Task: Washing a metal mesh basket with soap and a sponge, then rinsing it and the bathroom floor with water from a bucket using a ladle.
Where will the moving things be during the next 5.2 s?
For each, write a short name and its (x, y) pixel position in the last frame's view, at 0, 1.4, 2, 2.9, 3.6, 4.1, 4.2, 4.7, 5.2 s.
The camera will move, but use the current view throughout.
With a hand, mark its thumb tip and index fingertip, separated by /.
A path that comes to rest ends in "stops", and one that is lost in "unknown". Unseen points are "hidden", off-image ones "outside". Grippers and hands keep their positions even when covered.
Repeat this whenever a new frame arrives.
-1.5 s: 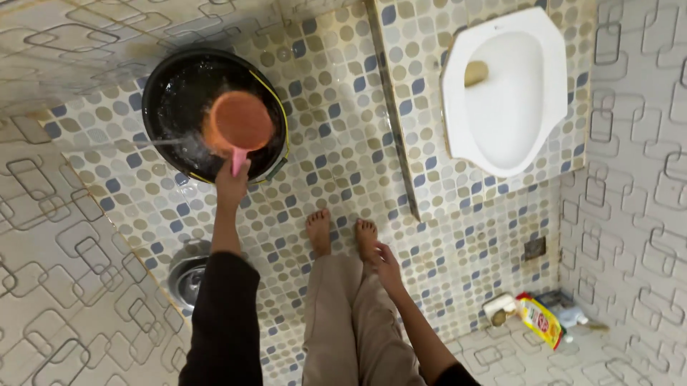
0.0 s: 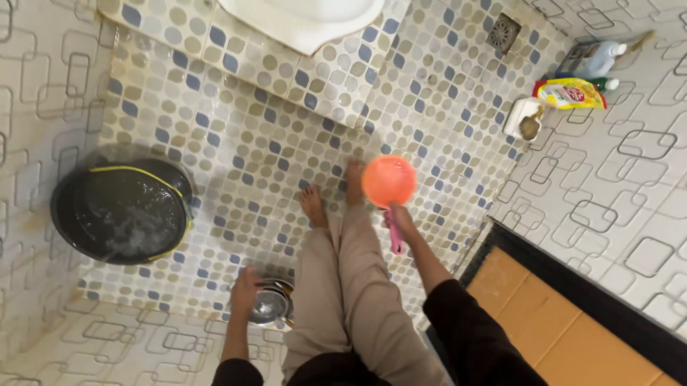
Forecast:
orange ladle with pink handle: (390, 186) (406, 207) (402, 210) (403, 205) (420, 195) (458, 170) (469, 164) (487, 170) (476, 164)
left hand: (256, 268)/(254, 258) (271, 240)/(277, 240) (277, 226)/(281, 228) (301, 206)/(305, 209) (343, 182)/(343, 187) (432, 146)/(422, 149) (438, 143)/(428, 148) (446, 148)/(446, 154) (453, 138)/(442, 137)
right hand: (390, 201)/(381, 209) (403, 222)/(393, 228) (400, 225)/(392, 231) (402, 217)/(393, 223) (417, 208)/(408, 214) (461, 196)/(456, 200) (472, 190)/(466, 194) (487, 195)/(481, 198) (478, 190)/(472, 191)

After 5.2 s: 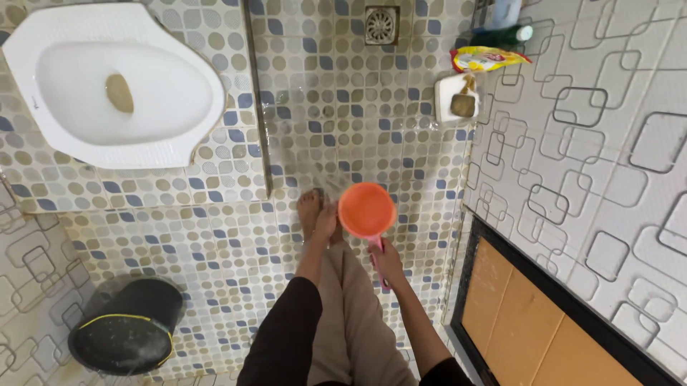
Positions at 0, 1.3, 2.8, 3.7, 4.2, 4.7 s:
orange ladle with pink handle: (367, 213) (412, 153) (393, 135) (401, 136) (390, 134) (393, 128)
left hand: (336, 193)/(335, 187) (370, 145)/(379, 148) (346, 130)/(355, 133) (352, 130)/(365, 132) (343, 126)/(356, 127) (346, 129)/(358, 129)
right hand: (373, 244)/(370, 244) (422, 191)/(416, 186) (393, 179)/(400, 154) (399, 178)/(410, 154) (392, 179)/(398, 158) (393, 182)/(404, 151)

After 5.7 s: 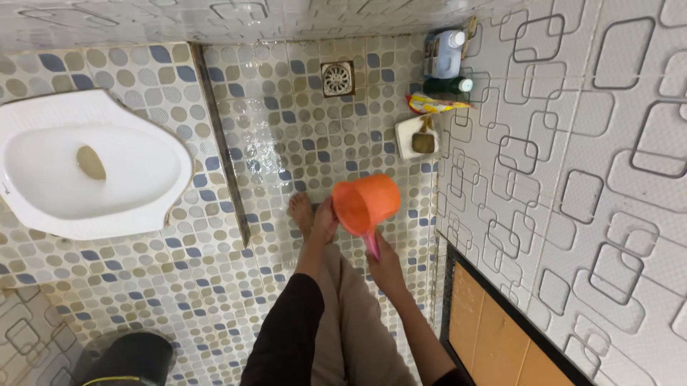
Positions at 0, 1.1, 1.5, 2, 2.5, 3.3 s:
orange ladle with pink handle: (365, 206) (403, 183) (420, 188) (421, 194) stops
left hand: (331, 193)/(342, 194) (290, 177)/(302, 173) (307, 164)/(319, 164) (307, 168)/(318, 167) (312, 167)/(324, 167) (316, 171)/(327, 170)
right hand: (368, 250)/(378, 225) (397, 226)/(402, 210) (410, 228)/(411, 216) (411, 235)/(414, 223) stops

